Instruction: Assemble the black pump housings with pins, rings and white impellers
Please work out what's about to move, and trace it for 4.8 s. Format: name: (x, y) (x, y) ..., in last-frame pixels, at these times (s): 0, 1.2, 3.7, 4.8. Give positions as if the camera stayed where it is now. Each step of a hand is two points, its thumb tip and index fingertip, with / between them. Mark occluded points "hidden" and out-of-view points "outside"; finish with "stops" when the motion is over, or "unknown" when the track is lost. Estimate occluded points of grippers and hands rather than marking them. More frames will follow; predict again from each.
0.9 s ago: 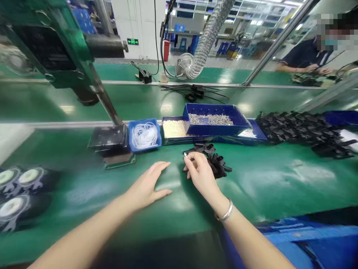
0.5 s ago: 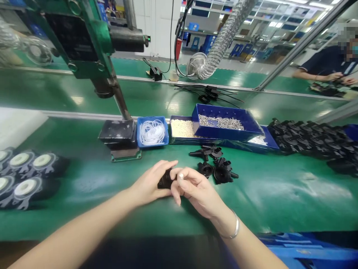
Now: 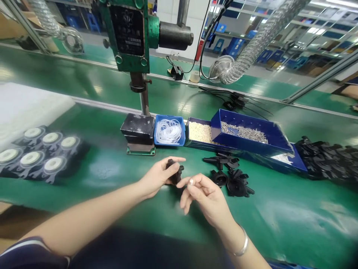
black pump cover with spouts: (174, 172) (183, 167) (180, 178) (151, 175)
pump housing with white impeller: (54, 166) (54, 166) (130, 182) (134, 181)
metal pin with white tip: (191, 182) (188, 174) (171, 187) hidden
left hand: (181, 163)/(183, 160) (186, 174)/(187, 161) (140, 199)/(148, 163) (148, 193)/(151, 169)
right hand: (191, 186)/(191, 187) (189, 179)/(188, 181) (179, 174)/(181, 171) (146, 173)/(155, 177)

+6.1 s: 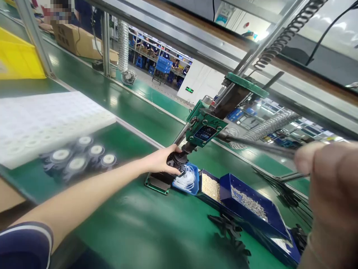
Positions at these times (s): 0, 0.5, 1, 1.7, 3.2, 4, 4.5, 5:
black pump cover with spouts: (179, 160) (179, 161) (176, 184) (184, 232) stops
pump housing with white impeller: (176, 165) (175, 166) (170, 189) (180, 239) (178, 241) stops
steel press lever with red grip: hidden hidden (290, 157) (254, 117) stops
pinch of small screws: hidden hidden hidden (229, 189) (198, 212) (204, 221) (191, 236) (194, 239)
left hand: (181, 175)/(181, 155) (180, 177)/(181, 156) (177, 206)/(180, 180) (178, 246)/(188, 231) (195, 215)/(199, 213) (181, 212)/(178, 215) (179, 224)/(175, 225) (175, 231)/(178, 224)

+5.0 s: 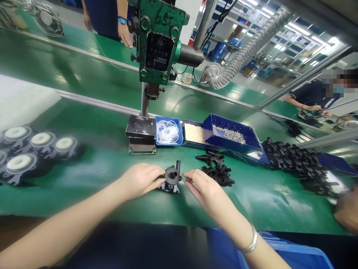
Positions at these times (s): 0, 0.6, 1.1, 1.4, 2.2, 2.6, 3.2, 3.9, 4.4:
pinch of small screws: hidden hidden hidden (216, 128) (186, 162) (182, 170) (195, 168) (169, 188) (168, 189)
left hand: (164, 180)/(166, 174) (163, 182)/(165, 180) (162, 179)/(166, 178) (161, 177)/(166, 177) (182, 166)/(184, 159) (178, 171)/(181, 170) (175, 164)/(173, 167) (166, 197)/(174, 170) (165, 193)/(174, 170)
right hand: (187, 183)/(181, 178) (186, 192)/(178, 182) unknown

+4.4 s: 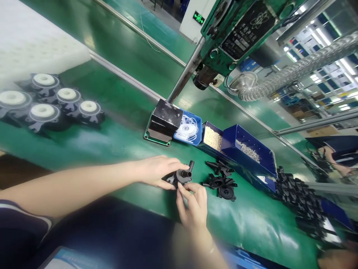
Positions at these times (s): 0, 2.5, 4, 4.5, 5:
metal pin with white tip: hidden hidden (229, 181) (199, 172) (198, 174)
left hand: (173, 188)/(188, 168) (189, 193)/(200, 194) (216, 176)/(207, 173) (204, 166)/(196, 169) (204, 170)/(193, 172)
right hand: (181, 192)/(178, 183) (277, 187)/(279, 185) (231, 184)/(225, 181) (204, 176)/(197, 180) (200, 178)/(195, 182)

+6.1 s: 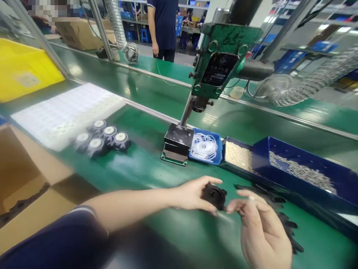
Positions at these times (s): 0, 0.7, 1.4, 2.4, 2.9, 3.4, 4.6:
black pump cover with spouts: (214, 196) (218, 190) (216, 192) (198, 211) (201, 210) (204, 208) (202, 213)
steel press lever with red grip: (286, 30) (286, 30) (286, 30) (286, 30) outside outside hidden
green hand press: (219, 69) (219, 69) (219, 69) (213, 74) (197, 72) (185, 71) (202, 70)
left hand: (222, 220)/(224, 183) (224, 204)/(223, 182) (212, 200)/(230, 192) (196, 117)/(192, 95) unknown

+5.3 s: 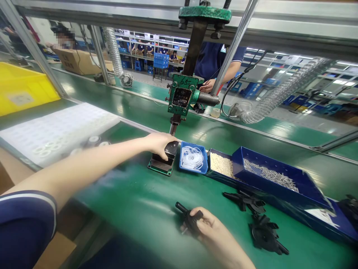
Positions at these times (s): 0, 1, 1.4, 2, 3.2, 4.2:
pump housing with white impeller: (105, 144) (105, 144) (105, 144) (105, 144) (141, 179) (152, 178)
black pump cover with spouts: (191, 220) (191, 221) (191, 220) (191, 221) (194, 210) (170, 186)
metal pin with white tip: (184, 231) (183, 231) (183, 230) (183, 230) (186, 218) hidden
steel press lever with red grip: (232, 46) (225, 58) (225, 58) (225, 58) (225, 58) hidden
left hand: (167, 160)/(180, 142) (167, 159)/(178, 142) (166, 159)/(178, 143) (166, 162)/(178, 143) (144, 189)/(155, 167) (164, 206)/(168, 167)
right hand: (197, 221)/(191, 217) (196, 222)/(191, 216) (196, 220)/(191, 216) (196, 221)/(191, 216) (198, 208)/(196, 207) (166, 185)/(171, 182)

